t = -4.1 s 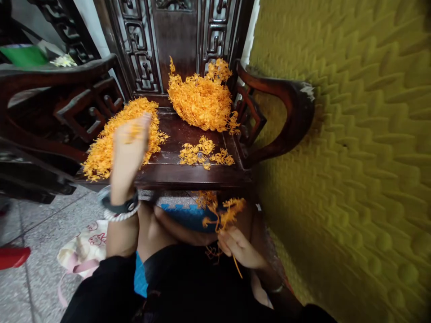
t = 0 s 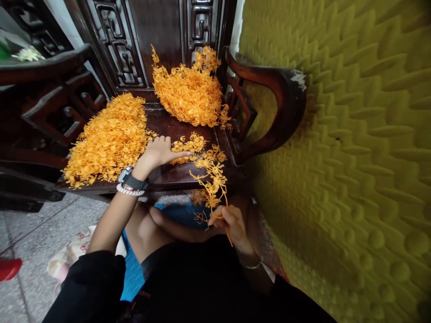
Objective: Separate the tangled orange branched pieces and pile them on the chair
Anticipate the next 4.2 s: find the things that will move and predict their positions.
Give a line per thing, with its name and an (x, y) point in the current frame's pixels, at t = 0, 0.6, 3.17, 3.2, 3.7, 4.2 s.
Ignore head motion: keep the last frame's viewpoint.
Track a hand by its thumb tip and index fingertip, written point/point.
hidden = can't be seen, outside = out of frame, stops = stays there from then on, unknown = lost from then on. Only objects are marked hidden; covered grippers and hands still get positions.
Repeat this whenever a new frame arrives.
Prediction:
orange branched plastic stem: (214, 187) (209, 186) hidden hidden (157, 225) (156, 220)
left hand: (189, 152)/(169, 142) (195, 198)/(203, 195) unknown
right hand: (222, 206)/(210, 226) (196, 204)/(194, 194) (320, 165)/(330, 196) (338, 167)/(352, 198) (218, 146)/(216, 149) (218, 148)/(217, 139)

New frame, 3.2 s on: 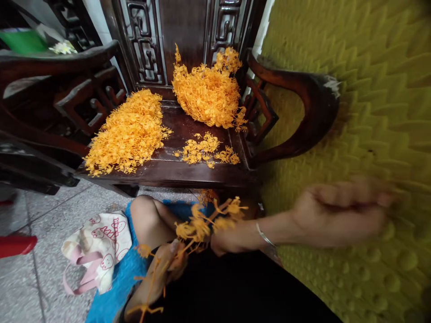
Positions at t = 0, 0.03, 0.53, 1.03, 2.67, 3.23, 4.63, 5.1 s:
orange branched plastic stem: hidden hidden (170, 221) (169, 216) hidden (182, 219) (178, 234) (176, 229)
right hand: (353, 179)/(365, 212) (374, 183)/(392, 217) (231, 150)/(229, 153) (233, 152)/(232, 143) (221, 142)/(221, 146) (199, 171)/(194, 198) (236, 138)/(236, 157) (224, 149)/(218, 147)

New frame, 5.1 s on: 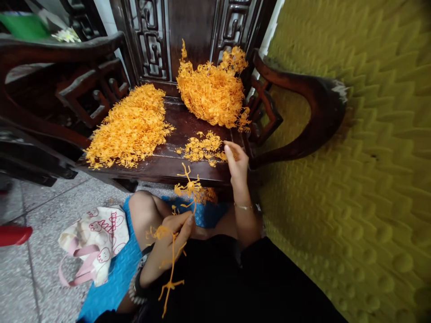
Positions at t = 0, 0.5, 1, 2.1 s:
orange branched plastic stem: (178, 224) (185, 210) (188, 227) hidden
left hand: (195, 217)/(190, 239) (188, 213)/(177, 231) (201, 225)/(188, 250) unknown
right hand: (229, 148)/(222, 146) (202, 164)/(199, 188) (241, 159)/(226, 184) (221, 159)/(221, 156)

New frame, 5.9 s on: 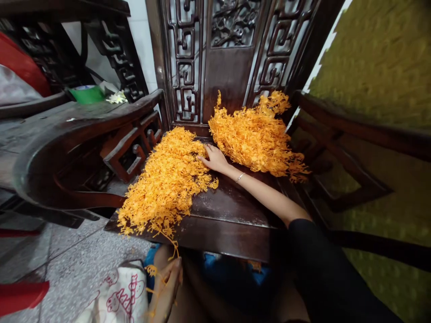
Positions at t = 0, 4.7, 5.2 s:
orange branched plastic stem: (166, 260) outside hidden
tangled orange branch cluster: hidden (260, 279) (247, 265)
left hand: (182, 252)/(183, 266) outside (255, 273)/(252, 263)
right hand: (196, 156)/(203, 144) outside unknown

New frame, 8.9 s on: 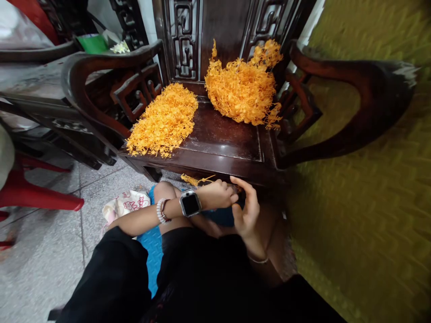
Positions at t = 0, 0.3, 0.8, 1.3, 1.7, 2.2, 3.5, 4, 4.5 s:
tangled orange branch cluster: (197, 182) (218, 190) (233, 221) (220, 216) (217, 208) (224, 220) (216, 205) (207, 196) (208, 193)
left hand: (233, 191)/(232, 189) (232, 205)/(235, 205) (232, 207)/(242, 207) (208, 179)/(212, 191) (216, 188)/(228, 188) (132, 173)/(152, 169) (174, 180)/(176, 166) (189, 186)/(192, 178) (195, 188)/(197, 194)
right hand: (229, 205)/(232, 179) (233, 202)/(234, 206) (230, 200)/(225, 197) (237, 196)/(229, 213) (224, 194)/(218, 207) (239, 209)/(245, 228) (229, 193)/(222, 199) (223, 194)/(218, 193) (215, 195)/(216, 202)

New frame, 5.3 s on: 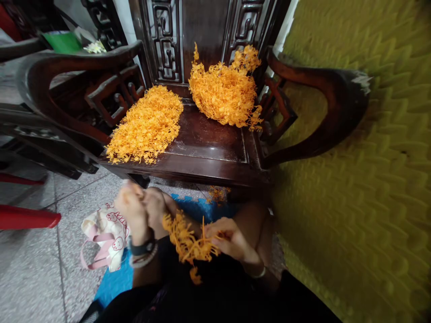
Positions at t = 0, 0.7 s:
tangled orange branch cluster: (190, 240) (200, 222)
left hand: (131, 184)/(142, 198) (187, 193)/(191, 205)
right hand: (207, 235)/(216, 246) (201, 211)/(214, 223)

